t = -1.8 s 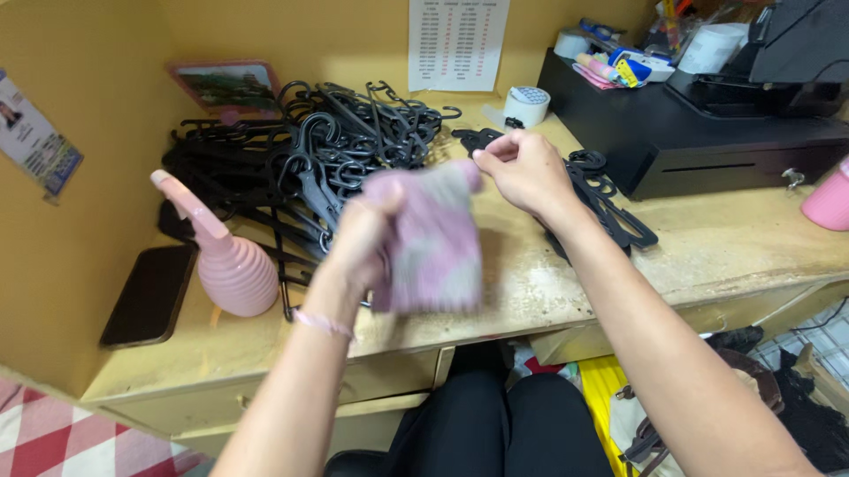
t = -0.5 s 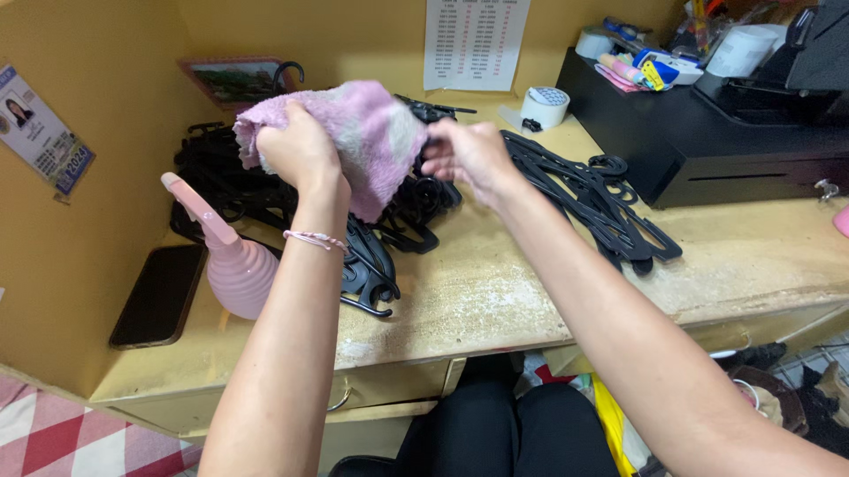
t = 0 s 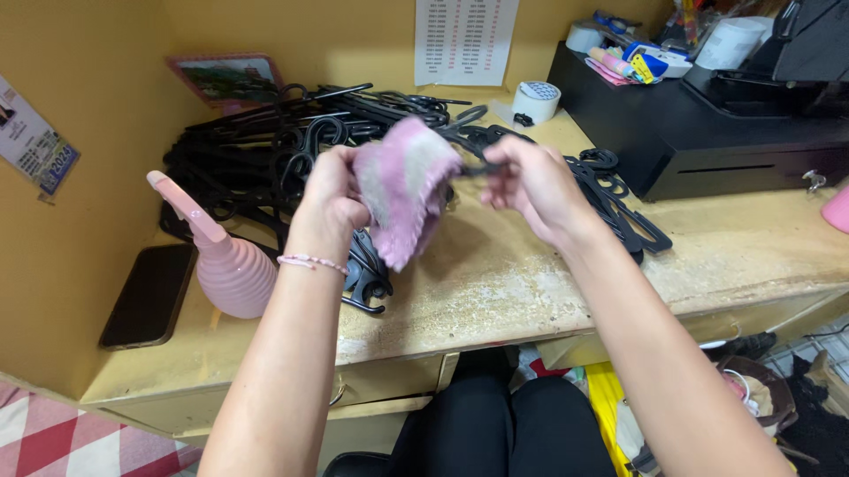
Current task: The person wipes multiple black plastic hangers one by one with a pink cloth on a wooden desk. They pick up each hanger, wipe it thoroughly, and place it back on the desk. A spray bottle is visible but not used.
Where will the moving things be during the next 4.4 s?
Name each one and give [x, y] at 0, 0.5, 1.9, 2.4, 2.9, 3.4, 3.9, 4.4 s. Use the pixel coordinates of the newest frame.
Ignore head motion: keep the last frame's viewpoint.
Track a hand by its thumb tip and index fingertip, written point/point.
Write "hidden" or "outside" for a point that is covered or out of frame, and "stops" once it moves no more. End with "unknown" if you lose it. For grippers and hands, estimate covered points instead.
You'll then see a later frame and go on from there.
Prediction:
pink cloth: [405, 186] [458, 269] [451, 285] [486, 261] [459, 173] [454, 196] [449, 172] [481, 228]
black plastic hanger with heart cutouts: [444, 148] [473, 216] [521, 162] [502, 173] [502, 172] [494, 189] [493, 186] [480, 177]
left hand: [360, 150]/[378, 144] [445, 229]/[447, 232] [442, 256]/[480, 249] [470, 229]/[490, 220] [442, 143]/[451, 143] [442, 171]/[454, 158] [432, 128]/[449, 127] [461, 206]/[482, 214]
right hand: [495, 149]/[494, 164] [515, 282]/[505, 269] [510, 256]/[501, 259] [503, 267]/[509, 270] [500, 259]/[505, 286] [503, 276]/[508, 298] [499, 271]/[497, 292] [497, 280]/[491, 286]

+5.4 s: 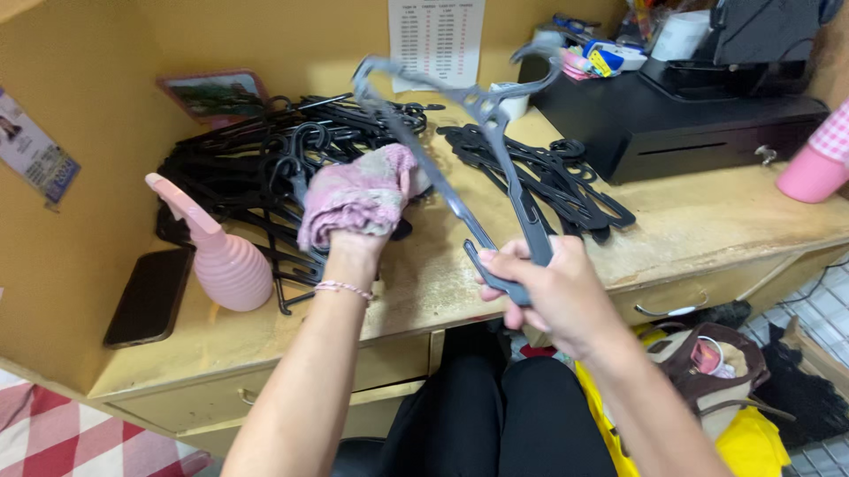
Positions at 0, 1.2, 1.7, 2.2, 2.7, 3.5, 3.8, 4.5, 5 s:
pink cloth: [358, 196] [388, 186] [384, 199] [362, 205] [376, 216] [444, 264] [418, 242] [433, 229] [436, 218]
black plastic hanger with heart cutouts: [464, 162] [513, 234] [511, 233] [504, 228] [517, 150] [473, 151] [432, 164] [452, 157] [457, 167]
left hand: [372, 165]/[387, 162] [364, 167]/[388, 158] [372, 172]/[385, 169] [353, 181]/[365, 177] [361, 186]/[378, 186] [428, 217]/[449, 223] [412, 203]/[425, 215] [430, 194]/[440, 201] [436, 210]/[439, 198]
right hand: [487, 260]/[491, 283] [455, 226]/[463, 253] [445, 222]/[451, 245] [422, 221]/[436, 251] [470, 176]/[483, 175] [480, 161]/[481, 188] [447, 206]/[454, 209] [461, 181]/[470, 195] [463, 208]/[469, 208]

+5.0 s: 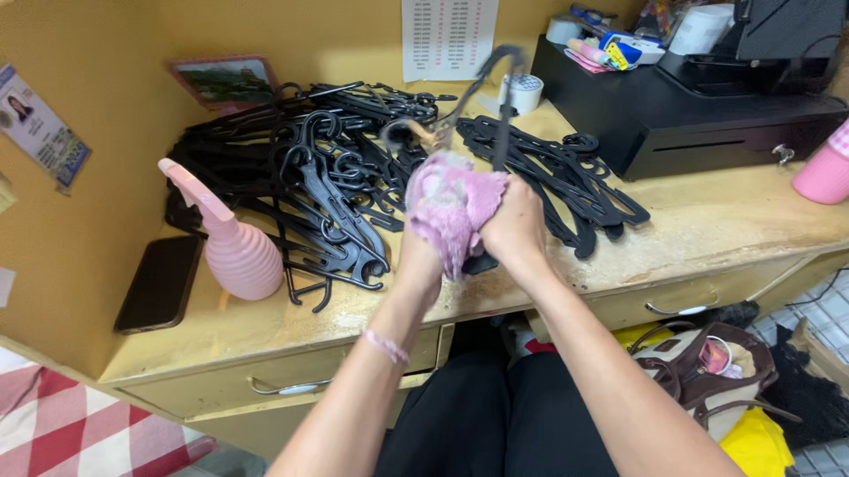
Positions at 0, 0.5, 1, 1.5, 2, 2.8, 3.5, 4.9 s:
pink cloth: [451, 208] [412, 182] [403, 230] [393, 207] [469, 216] [484, 210] [454, 169] [481, 250]
black plastic hanger with heart cutouts: [475, 156] [454, 182] [510, 131] [505, 163] [506, 153] [516, 147] [515, 151] [524, 179]
left hand: [452, 200]/[455, 187] [400, 154]/[424, 161] [425, 202]/[442, 204] [411, 172]/[422, 169] [441, 161]/[444, 198] [472, 157]/[463, 181] [410, 151]/[412, 153] [456, 182]/[471, 214]
right hand: [479, 199]/[485, 199] [476, 208]/[472, 229] [553, 141]/[549, 174] [562, 140]/[576, 169] [507, 130]/[511, 138] [519, 118]/[528, 139] [534, 124]/[522, 161] [495, 155]/[512, 175]

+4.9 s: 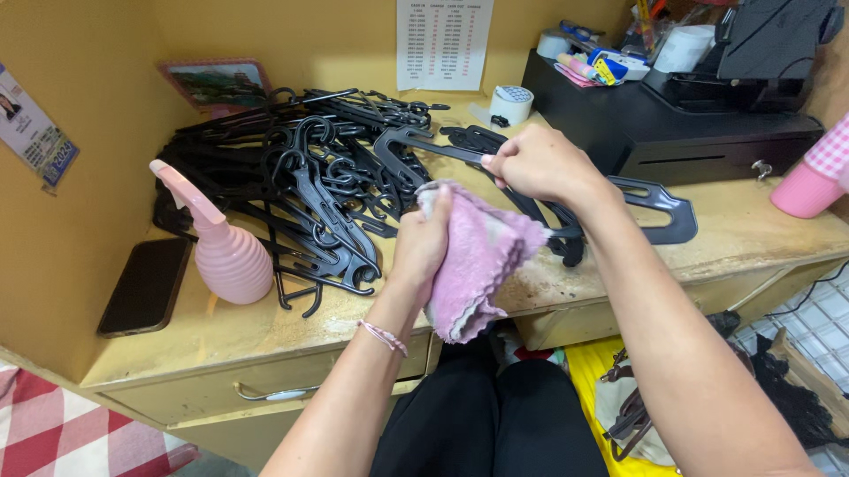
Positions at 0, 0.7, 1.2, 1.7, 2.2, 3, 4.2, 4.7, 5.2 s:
pink cloth: [475, 258] [398, 250] [414, 238] [457, 265] [356, 209] [440, 249] [420, 244] [436, 219] [436, 219]
black plastic hanger with heart cutouts: [517, 189] [505, 168] [467, 218] [396, 230] [558, 239] [515, 191] [544, 216] [521, 244] [519, 248]
left hand: [451, 192]/[465, 223] [413, 225]/[434, 218] [430, 201]/[454, 200] [486, 226]/[482, 238] [408, 184]/[411, 196] [437, 210]/[440, 223] [413, 204]/[416, 212] [419, 204]/[426, 202] [418, 190]/[415, 212]
right hand: [489, 165]/[505, 185] [520, 138]/[529, 169] [459, 193]/[464, 213] [407, 186]/[400, 202] [523, 202]/[553, 228] [468, 181]/[455, 161] [499, 190]/[503, 189] [479, 188]/[484, 190] [475, 191]/[476, 195]

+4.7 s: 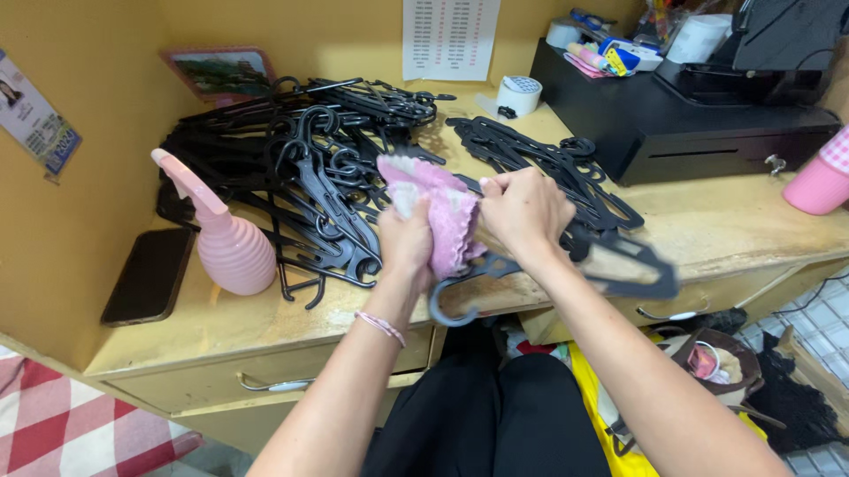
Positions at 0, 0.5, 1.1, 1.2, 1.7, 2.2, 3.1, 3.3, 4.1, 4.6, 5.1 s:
pink cloth: [438, 212] [438, 212] [355, 187] [350, 195] [503, 258] [497, 235] [463, 212] [452, 198] [455, 164] [450, 221] [417, 240]
black plastic hanger with heart cutouts: [524, 238] [521, 242] [449, 185] [484, 167] [519, 143] [515, 131] [480, 150] [477, 175] [486, 146] [544, 91] [555, 130]
left hand: [420, 196]/[428, 195] [420, 183]/[417, 204] [332, 153]/[363, 169] [342, 165]/[372, 178] [497, 224]/[508, 219] [496, 210]/[497, 195] [456, 181]/[464, 194] [446, 169]/[451, 185] [456, 144]/[459, 159] [465, 197]/[480, 204] [428, 193]/[444, 192]
right hand: [482, 181]/[487, 183] [478, 184]/[479, 188] [505, 222]/[504, 216] [541, 187]/[536, 199] [539, 142]/[532, 168] [534, 143]/[527, 170] [506, 166]/[496, 200] [501, 189]/[491, 227] [514, 150]/[502, 187] [555, 110]/[526, 135] [524, 140]/[505, 146]

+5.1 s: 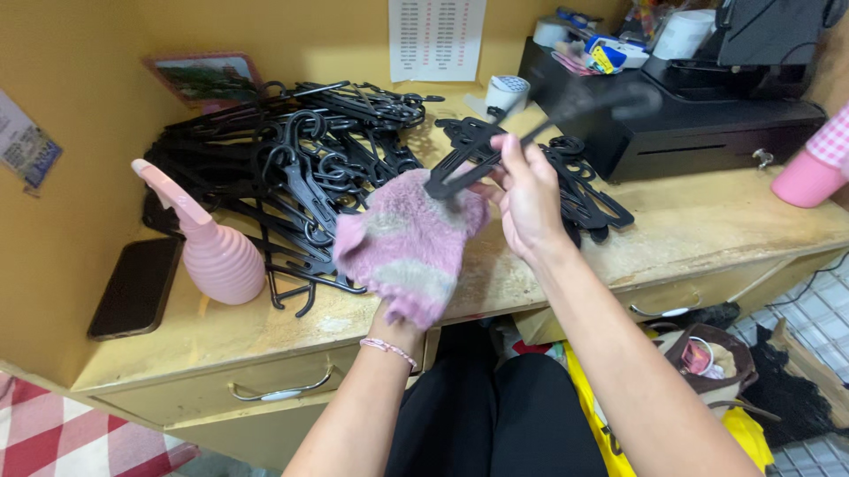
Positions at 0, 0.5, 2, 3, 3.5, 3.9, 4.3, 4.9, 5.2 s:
pink cloth: [409, 242] [395, 192] [429, 242] [433, 224] [449, 244] [417, 247] [397, 244] [416, 229] [406, 191]
black plastic hanger with heart cutouts: [544, 130] [502, 179] [493, 202] [472, 226] [480, 232] [470, 203] [510, 184] [515, 179] [524, 165]
left hand: [418, 195]/[435, 194] [374, 163]/[387, 159] [428, 203]/[444, 195] [420, 185]/[432, 178] [445, 216]/[450, 208] [440, 203]/[457, 226] [406, 192]/[425, 197] [419, 199]/[442, 189] [399, 186]/[421, 171]
right hand: [513, 140]/[494, 147] [449, 254]/[455, 228] [460, 192]/[473, 203] [487, 199]/[487, 229] [488, 212]/[498, 239] [486, 197]/[492, 217] [536, 163]/[526, 190] [530, 183]/[524, 206] [538, 182]/[532, 201]

